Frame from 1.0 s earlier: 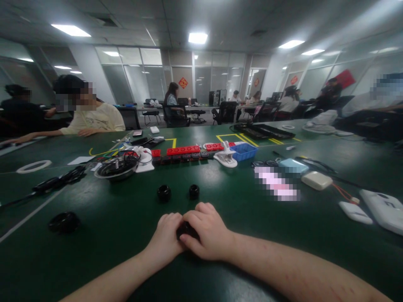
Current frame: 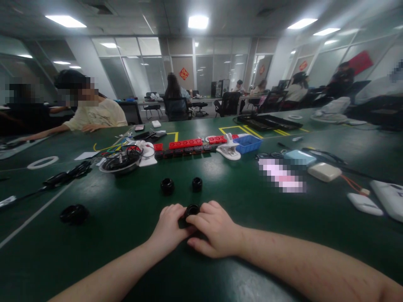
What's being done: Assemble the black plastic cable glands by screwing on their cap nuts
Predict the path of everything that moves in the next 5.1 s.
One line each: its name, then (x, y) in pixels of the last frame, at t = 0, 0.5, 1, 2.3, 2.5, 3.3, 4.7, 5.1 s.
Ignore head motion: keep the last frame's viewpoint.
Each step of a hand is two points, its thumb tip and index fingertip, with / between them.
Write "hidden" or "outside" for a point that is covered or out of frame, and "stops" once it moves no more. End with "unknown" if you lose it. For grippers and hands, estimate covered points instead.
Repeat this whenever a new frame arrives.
right hand: (189, 242)/(188, 224) (189, 235)/(190, 210) (187, 234)/(191, 205) (189, 234)/(188, 206) (189, 236)/(190, 212) (192, 226)/(189, 207) (186, 255)/(184, 237) (190, 246)/(187, 230)

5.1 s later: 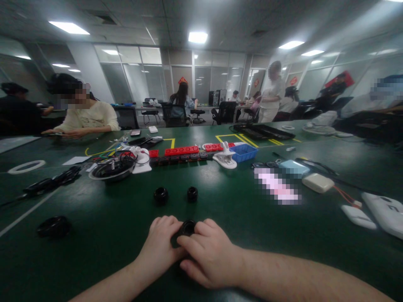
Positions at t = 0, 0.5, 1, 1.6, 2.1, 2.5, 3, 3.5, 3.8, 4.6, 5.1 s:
right hand: (182, 266)/(180, 247) (187, 249)/(182, 231) (187, 241)/(186, 220) (186, 240)/(185, 218) (189, 241)/(184, 220) (191, 240)/(185, 225) (185, 244)/(184, 224) (184, 245)/(184, 225) (177, 253)/(179, 228) (172, 278)/(175, 255) (174, 282)/(177, 258)

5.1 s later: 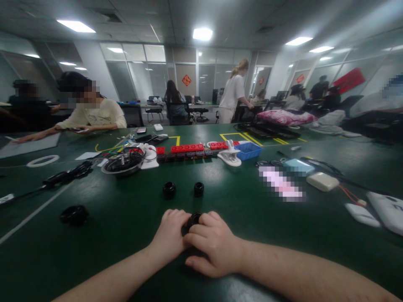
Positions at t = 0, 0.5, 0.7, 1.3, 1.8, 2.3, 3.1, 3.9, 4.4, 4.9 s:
left hand: (191, 230)/(191, 229) (193, 231)/(191, 229) (193, 230)/(191, 228) (196, 233)/(191, 228) (197, 235)/(192, 230) (196, 238)/(192, 231) (197, 237)/(194, 230) (198, 235)/(193, 230) (195, 234)/(191, 229) (192, 232)/(191, 230)
right hand: (186, 264)/(187, 245) (189, 256)/(186, 235) (192, 248)/(188, 230) (194, 233)/(193, 213) (193, 234)/(193, 211) (194, 234)/(192, 211) (198, 233)/(194, 216) (190, 237)/(191, 217) (183, 248)/(187, 227) (184, 263)/(184, 242)

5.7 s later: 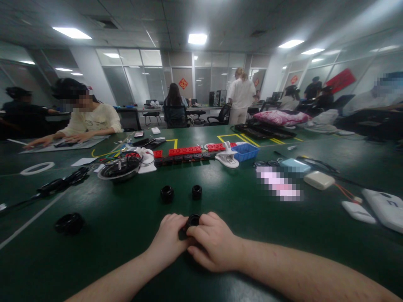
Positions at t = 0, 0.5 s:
right hand: (192, 250)/(188, 238) (194, 234)/(192, 221)

